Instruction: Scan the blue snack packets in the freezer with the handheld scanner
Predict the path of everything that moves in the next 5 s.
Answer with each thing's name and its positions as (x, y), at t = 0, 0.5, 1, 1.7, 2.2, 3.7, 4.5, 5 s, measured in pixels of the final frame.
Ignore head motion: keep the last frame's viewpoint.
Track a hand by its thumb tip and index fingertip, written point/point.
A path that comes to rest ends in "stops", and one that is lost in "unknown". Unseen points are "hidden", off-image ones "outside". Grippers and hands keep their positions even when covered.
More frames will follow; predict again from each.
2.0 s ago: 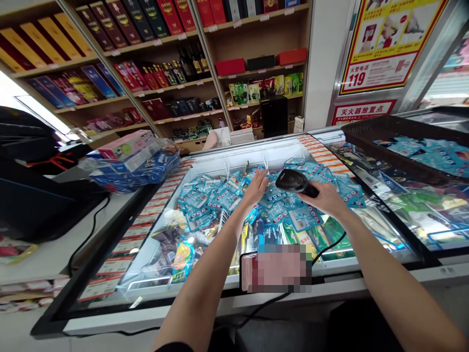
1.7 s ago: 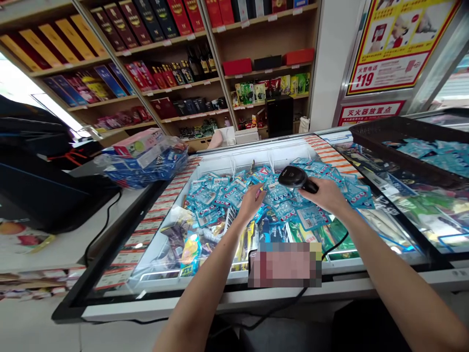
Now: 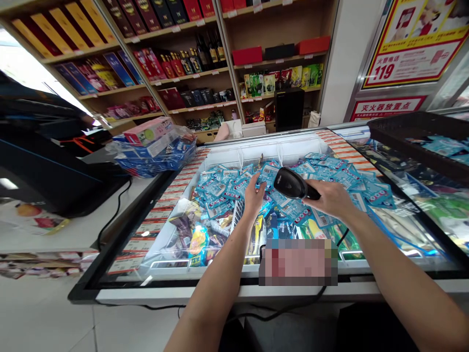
blue snack packet: (268, 177) (268, 177) (266, 175) (245, 183) hidden hidden hidden hidden
blue snack packet: hidden hidden hidden hidden hidden (264, 180) (264, 181) (245, 176)
left hand: (266, 183)/(261, 174) (266, 183)/(262, 173) (265, 183)/(259, 169) (261, 190)/(266, 186) (243, 187)/(249, 181) (262, 185)/(254, 175) (261, 184)/(253, 175) (245, 182)/(238, 173)

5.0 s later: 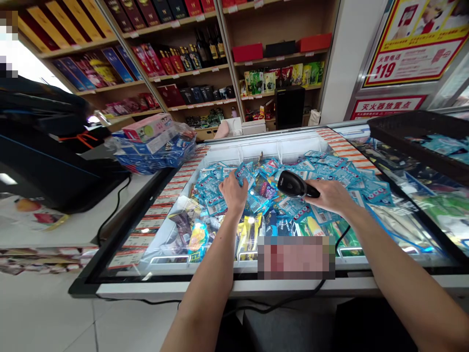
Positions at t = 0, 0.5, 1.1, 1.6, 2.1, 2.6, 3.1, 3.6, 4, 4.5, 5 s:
blue snack packet: hidden hidden (293, 207) (293, 207) (292, 204) (267, 179) (265, 178) (265, 178) (265, 179) (265, 177) (263, 184)
left hand: (244, 179)/(238, 170) (259, 188)/(263, 185) (243, 184)/(246, 183) (274, 191)/(272, 188) (294, 214)/(284, 196) (267, 186)/(257, 170) (261, 181)/(257, 169) (261, 181)/(258, 169) (261, 181)/(257, 168) (260, 180)/(256, 168) (277, 191)/(279, 184)
right hand: (307, 196)/(303, 186) (307, 195)/(304, 185) (308, 195)/(305, 184) (309, 192)/(308, 180) (309, 190)/(311, 180) (310, 191)/(309, 179) (307, 195)/(303, 181) (306, 197)/(303, 184) (306, 198)/(302, 185) (306, 196)/(303, 183) (309, 190)/(309, 177)

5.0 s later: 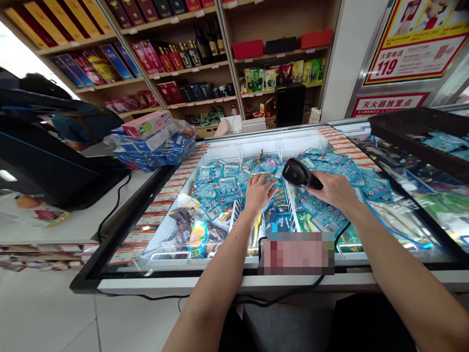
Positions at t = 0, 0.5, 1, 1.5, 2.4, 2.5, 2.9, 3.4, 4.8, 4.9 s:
black handheld barcode scanner: (299, 174) (304, 171) (307, 168) (309, 165) (308, 165) (308, 166) (302, 171) (295, 180) (297, 175) (297, 175)
blue snack packet: (262, 181) (241, 181) hidden hidden hidden hidden hidden hidden hidden hidden
blue snack packet: hidden hidden hidden hidden (282, 173) (280, 174) (269, 171) (268, 172) (232, 170) hidden
left hand: (276, 187)/(278, 181) (253, 182)/(257, 180) (254, 182)/(258, 179) (264, 183)/(267, 180) (285, 181)/(280, 168) (280, 181)/(276, 171) (264, 175)/(262, 172) (262, 174)/(261, 173) (240, 174)/(234, 166) (245, 175)/(242, 166)
right hand: (308, 187)/(309, 174) (311, 183)/(314, 175) (313, 180)/(317, 171) (314, 177)/(320, 170) (314, 177)/(319, 171) (313, 178)/(319, 171) (309, 183)/(312, 173) (305, 190)/(304, 178) (307, 188)/(306, 175) (307, 188)/(306, 175)

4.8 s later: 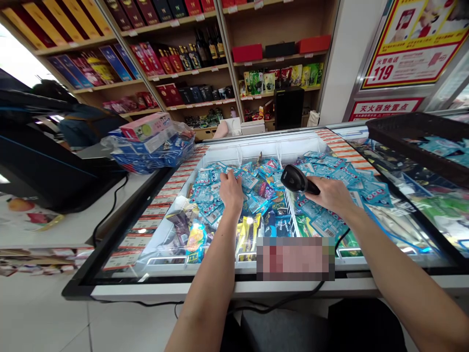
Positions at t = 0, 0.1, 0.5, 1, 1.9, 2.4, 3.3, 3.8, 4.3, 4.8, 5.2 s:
black handheld barcode scanner: (297, 179) (297, 179) (300, 179) (303, 175) (298, 181) (293, 187) (291, 189) (298, 180) (299, 180) (298, 181) (303, 177)
blue snack packet: hidden hidden hidden hidden (266, 183) (258, 175) (259, 176) (252, 176) hidden hidden hidden
left hand: (239, 177)/(233, 169) (245, 178)/(242, 169) (255, 184)/(258, 181) (264, 185)/(270, 176) (268, 184)/(258, 166) (254, 176)/(247, 168) (256, 176)/(249, 169) (251, 176)/(244, 166) (259, 181)/(259, 176) (261, 184)/(263, 179) (254, 185)/(261, 178)
right hand: (307, 191)/(306, 178) (307, 191)/(306, 178) (309, 190)/(308, 178) (312, 187)/(314, 177) (307, 192)/(307, 181) (306, 197)/(302, 185) (305, 199)/(299, 187) (308, 192)/(307, 179) (309, 192)/(308, 179) (309, 193)/(307, 180) (312, 189)/(311, 176)

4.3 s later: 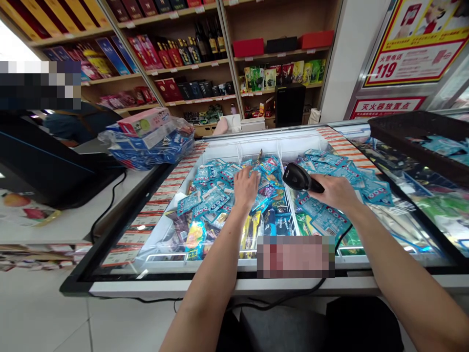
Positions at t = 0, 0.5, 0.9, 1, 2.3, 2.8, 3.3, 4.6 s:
black handheld barcode scanner: (300, 178) (299, 179) (304, 174) (303, 176) (320, 165) (310, 169) (300, 167) (289, 189)
blue snack packet: hidden hidden hidden hidden (306, 190) (294, 187) (284, 186) (255, 175)
left hand: (260, 178)/(260, 173) (261, 182)/(263, 177) (255, 182)/(262, 175) (256, 181)/(263, 174) (312, 204)/(309, 178) (294, 190)/(289, 175) (293, 188)/(285, 178) (254, 176)/(246, 170)
right hand: (310, 190)/(309, 177) (310, 191)/(308, 178) (313, 188)/(312, 174) (313, 187)/(312, 175) (326, 177)/(329, 169) (317, 183)/(320, 172) (306, 181)/(310, 171) (302, 198)/(298, 186)

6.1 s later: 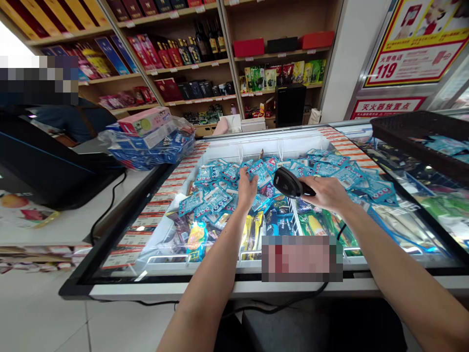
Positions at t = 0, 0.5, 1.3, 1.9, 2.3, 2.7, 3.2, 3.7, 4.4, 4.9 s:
black handheld barcode scanner: (290, 183) (285, 161) (284, 183) (283, 185) (288, 179) (298, 171) (298, 171) (293, 175) (287, 184) (287, 185)
blue snack packet: hidden hidden hidden hidden hidden hidden (281, 182) (272, 181) (260, 173) (260, 174)
left hand: (257, 177)/(250, 169) (257, 177)/(249, 168) (257, 176)/(250, 168) (258, 176)/(250, 167) (251, 174)/(243, 162) (267, 185)/(271, 181) (284, 189)/(282, 173) (276, 191)/(272, 168) (256, 176)/(252, 167) (256, 176)/(252, 168)
right hand: (304, 195)/(299, 181) (293, 179)/(294, 167) (292, 193)/(293, 183) (293, 194)/(294, 187) (297, 189)/(298, 181) (304, 182)/(308, 174) (303, 182)/(308, 175) (302, 186)/(305, 179) (297, 194)/(298, 186) (296, 195)/(298, 188)

